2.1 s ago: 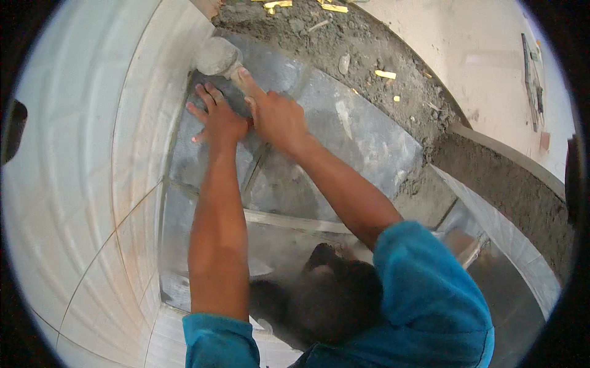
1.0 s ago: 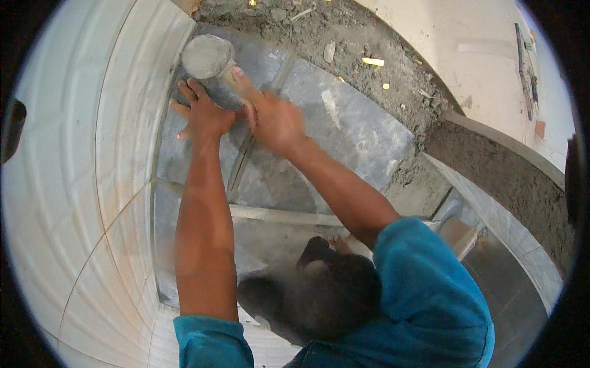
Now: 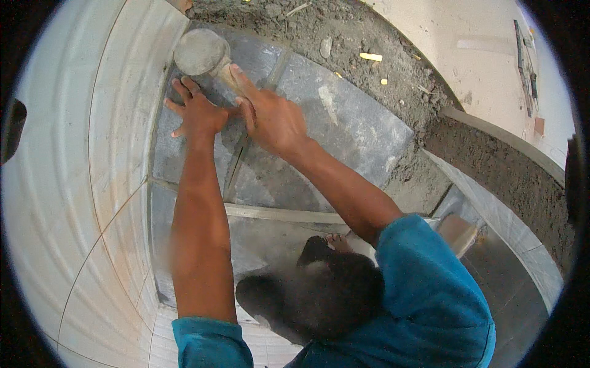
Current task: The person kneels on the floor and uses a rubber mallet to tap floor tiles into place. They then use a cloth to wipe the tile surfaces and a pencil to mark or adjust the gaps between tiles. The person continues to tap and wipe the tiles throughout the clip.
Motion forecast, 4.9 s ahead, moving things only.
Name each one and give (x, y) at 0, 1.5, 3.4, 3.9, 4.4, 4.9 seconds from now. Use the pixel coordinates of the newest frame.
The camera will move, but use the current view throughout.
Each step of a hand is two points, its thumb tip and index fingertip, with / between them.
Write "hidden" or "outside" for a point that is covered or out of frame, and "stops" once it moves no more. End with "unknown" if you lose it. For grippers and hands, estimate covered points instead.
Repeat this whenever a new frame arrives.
rubber mallet with wooden handle: (217, 64) (363, 138) (372, 153) stops
left hand: (235, 109)/(184, 77) (246, 111)/(184, 78) (248, 115)/(187, 78) (246, 113)/(186, 76) (245, 112)/(185, 76) (244, 107)/(185, 72)
right hand: (242, 107)/(239, 73) (373, 161)/(380, 146) outside outside outside outside

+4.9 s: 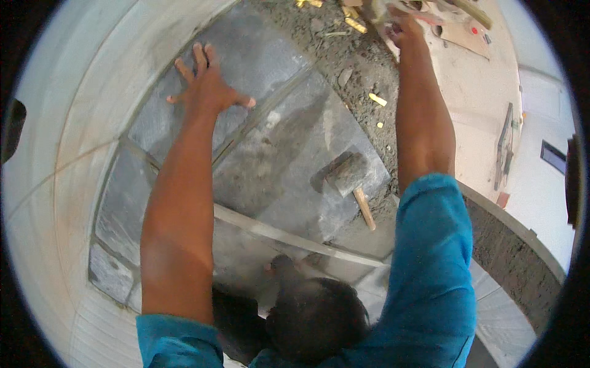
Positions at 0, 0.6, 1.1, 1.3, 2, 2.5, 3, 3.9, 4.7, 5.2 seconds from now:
paintbrush with red handle: (392, 13) (219, 200) (347, 53) (383, 43) (283, 31) (156, 111) (255, 2) (385, 65) (368, 91) (368, 91)
long metal straightedge: (281, 236) (281, 236) (281, 236) (281, 236) (281, 236) (281, 236) (281, 236) (281, 236) (281, 236) (300, 239)
left hand: (247, 102)/(208, 44) (245, 100)/(206, 44) (247, 101)/(207, 44) (242, 97)/(211, 44) (249, 106)/(207, 63) (233, 85)/(208, 63) (250, 108)/(207, 65) (244, 95)/(207, 62) (244, 246)/(189, 236) (228, 237)/(187, 227)
right hand: (386, 8)/(385, 8) (224, 192)/(210, 187) (356, 55)/(352, 48) (377, 44)/(387, 39) (281, 38)/(274, 26) (165, 111)/(152, 111) (267, 6)/outside (393, 57)/(393, 54) (296, 240)/(302, 223) (302, 249)/(305, 232)

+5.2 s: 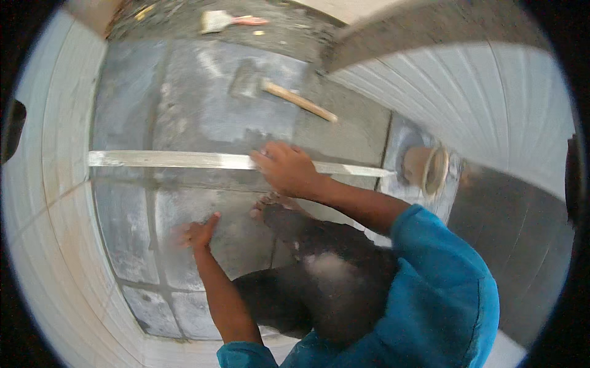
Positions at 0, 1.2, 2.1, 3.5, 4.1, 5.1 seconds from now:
long metal straightedge: (244, 162) (394, 191) (388, 163) stops
striped cloth rag: hidden hidden hidden hidden (346, 307) (313, 320)
left hand: (218, 216)/(184, 229) (191, 211)/(180, 216) (213, 214)/(167, 229) (269, 283)/(268, 282) (304, 288)/(298, 294) (326, 327)/(325, 326)
right hand: (266, 176)/(255, 157) (389, 208)/(393, 200) (261, 162)/(266, 160) (267, 187)/(271, 176) (275, 175)/(276, 162) (187, 155)/(177, 133)

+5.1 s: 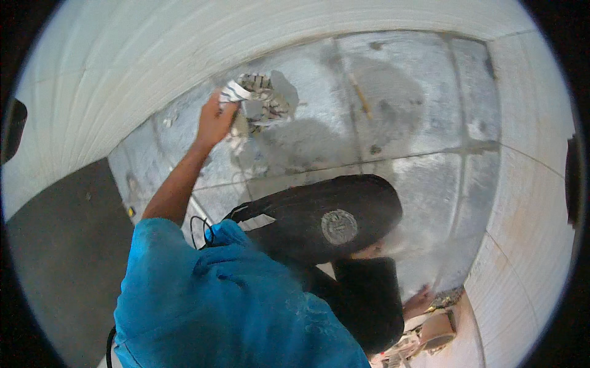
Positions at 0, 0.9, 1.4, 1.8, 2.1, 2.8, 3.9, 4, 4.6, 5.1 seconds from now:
striped cloth rag: (253, 101) (241, 76) (426, 152) (412, 114) (392, 81) (431, 93) (407, 69) (419, 65) (408, 185) (392, 142)
thin yellowish pencil: (361, 97) (361, 97) (361, 97) (309, 77) (306, 74) (298, 76) (291, 76) (289, 77) (286, 67) (294, 65)
left hand: (228, 103)/(224, 93) (227, 63)/(237, 71) (350, 95)/(352, 87) (292, 85)/(293, 80) (290, 83)/(289, 78) (286, 84)/(284, 81) (281, 86)/(277, 84) (280, 85)/(275, 84) (278, 74)/(272, 72) (285, 70)/(276, 71)
right hand: (427, 284)/(430, 287) (399, 242)/(454, 219) (453, 138)/(447, 136) (399, 107)/(424, 101) (384, 82)/(398, 76) (406, 86)/(408, 87) (384, 65)/(391, 64) (388, 58)/(396, 57) (398, 162)/(404, 162) (393, 132)/(407, 137)

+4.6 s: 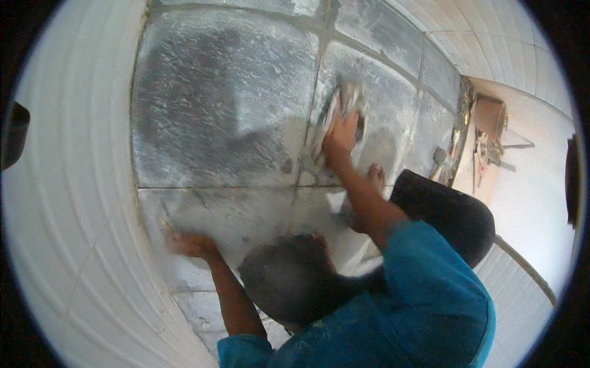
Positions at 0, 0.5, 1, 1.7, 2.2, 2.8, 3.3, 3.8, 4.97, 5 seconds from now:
striped cloth rag: (341, 118) (285, 128) (218, 142) (356, 83) (345, 60) (424, 99) (458, 121) (431, 115) (442, 115) (442, 111)
thin yellowish pencil: (168, 227) (168, 218) hidden hidden (161, 233) (147, 222) (203, 201) (374, 45) (331, 33) (338, 33)
left hand: (174, 233)/(170, 232) (171, 227)/(169, 227) (172, 223)/(160, 221) (166, 212)/(158, 215) (162, 263)/(162, 268) (152, 259)/(154, 267) (209, 234)/(182, 235) (343, 49)/(314, 62) (290, 48)/(269, 56) (299, 47)/(277, 59)
right hand: (309, 120)/(312, 110) (273, 123)/(285, 102) (226, 139)/(226, 113) (351, 98)/(352, 69) (341, 78)/(334, 60) (420, 111)/(422, 97) (462, 123)/(461, 115) (424, 116)/(430, 104) (432, 109)/(437, 105) (432, 108)/(438, 103)

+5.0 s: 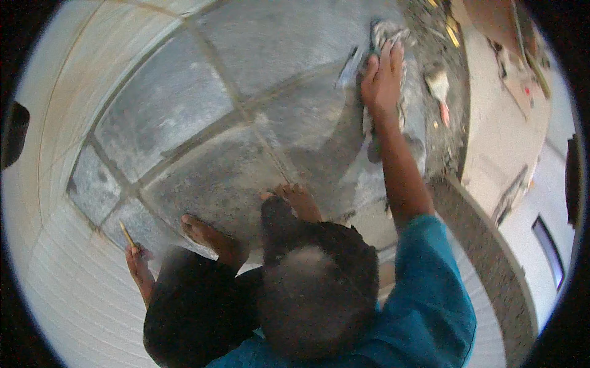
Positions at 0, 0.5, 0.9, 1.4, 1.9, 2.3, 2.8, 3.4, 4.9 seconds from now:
striped cloth rag: (382, 57) (224, 61) (221, 62) (237, 35) (387, 2) outside outside (199, 9) (288, 39)
thin yellowish pencil: (127, 236) (133, 239) (135, 243) (130, 237) (131, 234) (126, 231) (131, 258) (123, 233) (135, 242)
left hand: (134, 247)/(139, 245) (136, 252)/(146, 251) (139, 255)/(148, 254) (137, 247)/(145, 247) (136, 244)/(137, 244) (128, 241)/(136, 240) (132, 263)/(141, 263) (128, 246)/(135, 247) (139, 253)/(149, 253)
right hand: (356, 66)/(368, 46) (210, 78)/(201, 55) (216, 75)/(202, 54) (228, 36)/(202, 28) outside outside outside outside (224, 29)/(234, 5)

